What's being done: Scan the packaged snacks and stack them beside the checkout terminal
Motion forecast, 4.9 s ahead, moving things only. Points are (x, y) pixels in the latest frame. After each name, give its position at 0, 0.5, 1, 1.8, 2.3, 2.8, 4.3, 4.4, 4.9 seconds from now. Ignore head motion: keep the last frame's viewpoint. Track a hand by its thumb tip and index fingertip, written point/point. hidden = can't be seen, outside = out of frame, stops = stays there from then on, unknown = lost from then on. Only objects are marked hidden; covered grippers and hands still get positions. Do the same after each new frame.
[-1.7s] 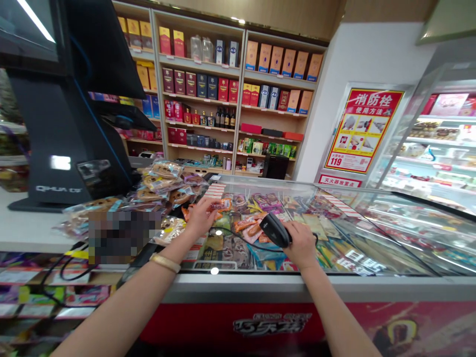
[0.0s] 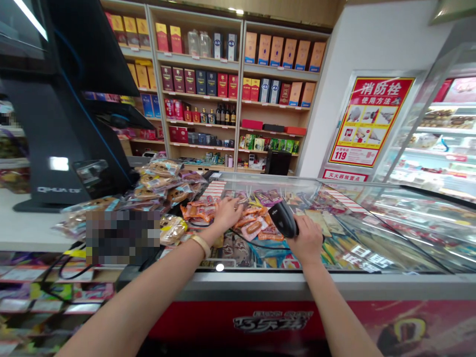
black barcode scanner: (285, 219) (282, 221) (280, 221) (273, 229) (267, 234) (271, 230) (280, 222) (278, 225) (271, 231)
orange sausage snack packet: (206, 206) (221, 202) (222, 202) (226, 211) (233, 215) (234, 214) (235, 201) (236, 202) (235, 209)
left hand: (241, 205)/(239, 200) (227, 206)/(221, 204) (220, 214)/(228, 203) (227, 218)/(232, 211) (231, 220)/(233, 217) (233, 220)/(234, 215) (231, 208)/(232, 201) (232, 210)/(236, 202) (237, 215)/(240, 207)
right hand: (290, 227)/(289, 219) (290, 228)/(286, 220) (289, 228)/(285, 220) (283, 233)/(277, 224) (278, 238)/(270, 229) (281, 235)/(275, 225) (288, 228)/(285, 220) (286, 230)/(282, 221) (282, 235)/(275, 227)

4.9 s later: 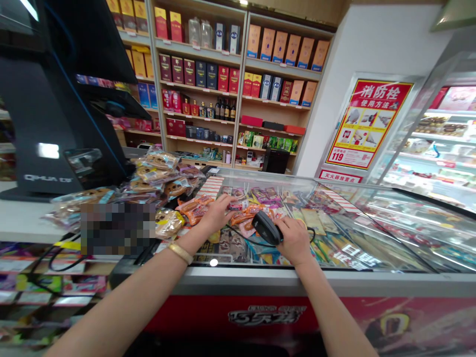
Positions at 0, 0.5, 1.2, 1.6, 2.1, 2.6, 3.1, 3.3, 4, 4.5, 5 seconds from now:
black barcode scanner: (268, 228) (279, 220) (276, 221) (274, 222) (273, 221) (263, 231) (265, 228) (277, 221) stops
orange sausage snack packet: (234, 205) (248, 211) (253, 207) hidden hidden hidden hidden hidden hidden hidden hidden
orange sausage snack packet: hidden (199, 215) (199, 215) (205, 214) (211, 210) (230, 211) (232, 211) (241, 213) (255, 211) hidden hidden
left hand: (235, 211)/(238, 203) (244, 216)/(248, 209) (252, 218)/(250, 198) (205, 218)/(205, 210) (204, 216)/(210, 209) (222, 214)/(227, 210) (225, 215)/(230, 211) (235, 215)/(238, 210) (260, 220)/(256, 201) (199, 210)/(197, 203) (191, 207)/(194, 207)
right hand: (279, 232)/(272, 224) (285, 227)/(282, 219) (285, 226)/(282, 218) (283, 227)/(279, 217) (281, 228)/(277, 218) (273, 235)/(266, 227) (275, 233)/(270, 224) (283, 226)/(281, 217) stops

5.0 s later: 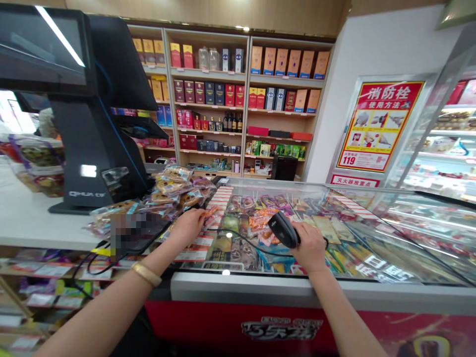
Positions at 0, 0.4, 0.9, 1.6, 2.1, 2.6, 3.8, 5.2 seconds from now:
black barcode scanner: (285, 229) (282, 231) (275, 237) (289, 226) (287, 226) (287, 227) (276, 238) (277, 236)
orange sausage snack packet: (210, 213) (214, 213) (243, 219) (260, 216) (264, 218) (262, 218) hidden hidden
orange sausage snack packet: hidden hidden hidden (211, 219) (211, 219) (212, 217) (230, 216) hidden
left hand: (203, 216)/(206, 216) (214, 212)/(211, 215) (240, 219)/(238, 218) (254, 217)/(259, 217) (259, 221)/(262, 205) (213, 218)/(204, 219) (230, 222)/(230, 216) (231, 220)/(237, 214)
right hand: (292, 236)/(289, 225) (291, 237)/(286, 227) (286, 242)/(279, 232) (294, 232)/(293, 223) (294, 233)/(292, 223) (293, 233)/(291, 224) (286, 241)/(279, 232) (287, 242)/(280, 232)

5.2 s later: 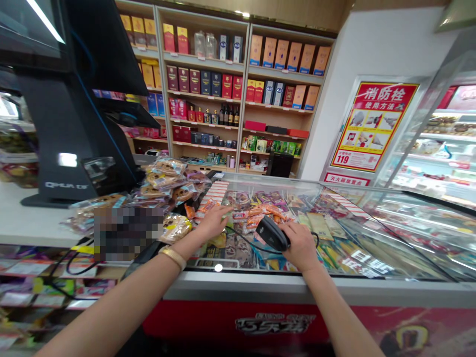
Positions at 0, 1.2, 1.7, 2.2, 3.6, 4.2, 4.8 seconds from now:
orange sausage snack packet: (217, 211) (235, 212) (235, 207) (242, 213) hidden hidden hidden
orange sausage snack packet: (190, 211) (190, 211) (190, 211) (191, 212) (235, 211) (236, 210) (240, 212)
left hand: (226, 216)/(232, 210) (232, 216)/(230, 209) (229, 212)/(230, 206) (221, 209)/(221, 200) (236, 211)/(231, 211) (235, 214)/(233, 209) (222, 221)/(225, 217)

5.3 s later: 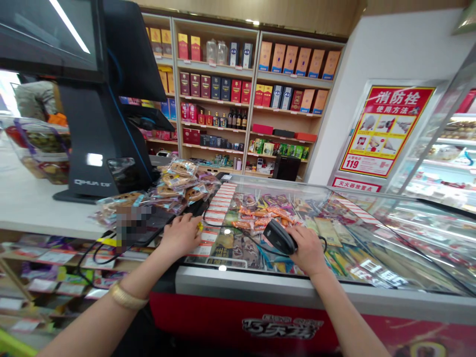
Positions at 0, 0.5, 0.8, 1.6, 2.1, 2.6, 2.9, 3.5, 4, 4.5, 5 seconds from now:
black barcode scanner: (280, 237) (276, 233) (264, 214) (257, 226) (258, 224) (269, 219) (270, 220) (272, 220) (270, 220) (265, 222) (264, 221)
clear snack pack with yellow label: (192, 227) (212, 204) (228, 195) (232, 199) (239, 201) (246, 211) (246, 215) stops
clear snack pack with blue label: (120, 204) (120, 204) (120, 204) (120, 204) (120, 204) (120, 204) (120, 204) (120, 204) (120, 204) (137, 199) (157, 192)
left hand: (198, 236)/(203, 220) (204, 194)/(214, 193) (224, 196)/(227, 192) (226, 205)/(229, 197) (229, 203)/(232, 203) (241, 215)/(244, 204) (244, 218)/(245, 214) (235, 214)/(235, 207) (194, 200)/(193, 193) unknown
right hand: (291, 243)/(284, 233) (286, 238)/(278, 228) (270, 222)/(267, 212) (264, 229)/(261, 221) (266, 228)/(262, 220) (269, 225)/(273, 216) (270, 226)/(274, 215) (271, 226)/(275, 216) (269, 227)/(273, 217) (267, 229)/(269, 218) (267, 228)/(268, 218)

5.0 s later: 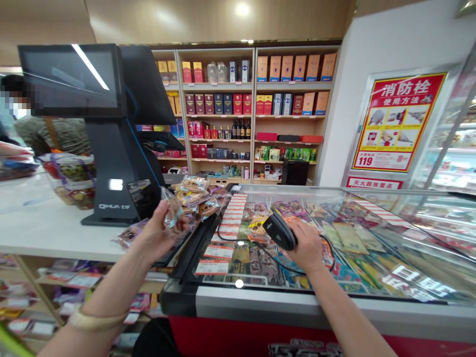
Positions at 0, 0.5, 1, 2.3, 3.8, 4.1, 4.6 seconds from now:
black barcode scanner: (280, 231) (279, 232) (268, 239) (289, 225) (282, 229) (274, 232) (270, 236)
clear snack pack with blue label: (173, 210) (236, 206) (236, 209) (262, 218) stops
purple snack pack: (134, 235) (134, 235) (134, 235) (134, 235) (186, 214) (234, 200) (241, 205)
left hand: (169, 199)/(180, 206) (230, 209)/(228, 205) (235, 210)/(226, 208) (250, 218)/(247, 212) (199, 223)/(186, 202) (242, 212)/(233, 193) (249, 217)/(241, 197)
right hand: (284, 238)/(284, 227) (281, 238)/(282, 226) (275, 247)/(273, 237) (292, 233)/(293, 224) (283, 238)/(285, 227) (281, 240)/(278, 230) (277, 244)/(275, 234)

